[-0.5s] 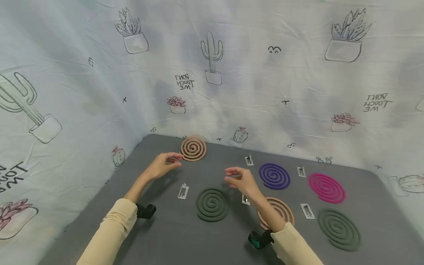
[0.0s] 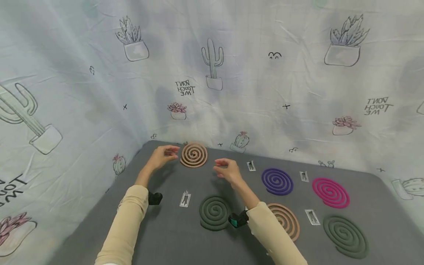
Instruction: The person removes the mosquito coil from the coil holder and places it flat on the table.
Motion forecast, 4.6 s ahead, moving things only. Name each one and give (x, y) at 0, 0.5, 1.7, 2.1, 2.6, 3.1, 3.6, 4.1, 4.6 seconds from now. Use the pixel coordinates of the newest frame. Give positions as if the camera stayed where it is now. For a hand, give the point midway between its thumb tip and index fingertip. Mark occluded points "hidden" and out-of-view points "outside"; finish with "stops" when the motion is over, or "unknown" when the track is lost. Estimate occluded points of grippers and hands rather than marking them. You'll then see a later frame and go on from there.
tan spiral mosquito coil: (193, 155) (193, 155) (194, 153) (194, 153) (195, 153) (198, 153) (201, 154) (206, 155) (210, 157)
left hand: (175, 154) (177, 151) (181, 151) (181, 151) (182, 152) (184, 154) (187, 154) (192, 154) (196, 157)
right hand: (213, 166) (209, 160) (202, 157) (202, 156) (203, 156) (204, 157) (209, 158) (213, 158) (218, 159)

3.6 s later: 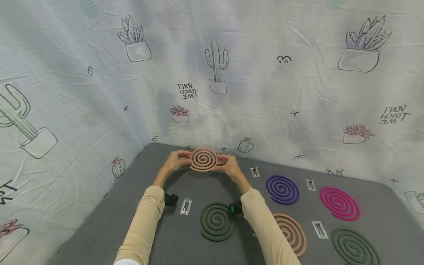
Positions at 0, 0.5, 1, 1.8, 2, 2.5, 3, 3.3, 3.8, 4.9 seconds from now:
tan spiral mosquito coil: (203, 160) (208, 161) (212, 163) (218, 165) (220, 166) (220, 168) (221, 171) (220, 173) (220, 174) (220, 176)
left hand: (189, 158) (193, 158) (197, 162) (204, 164) (206, 164) (206, 168) (207, 170) (206, 171) stops
right hand: (211, 163) (216, 164) (221, 165) (228, 168) (229, 170) (231, 172) (231, 176) (231, 176) (231, 177) (231, 180)

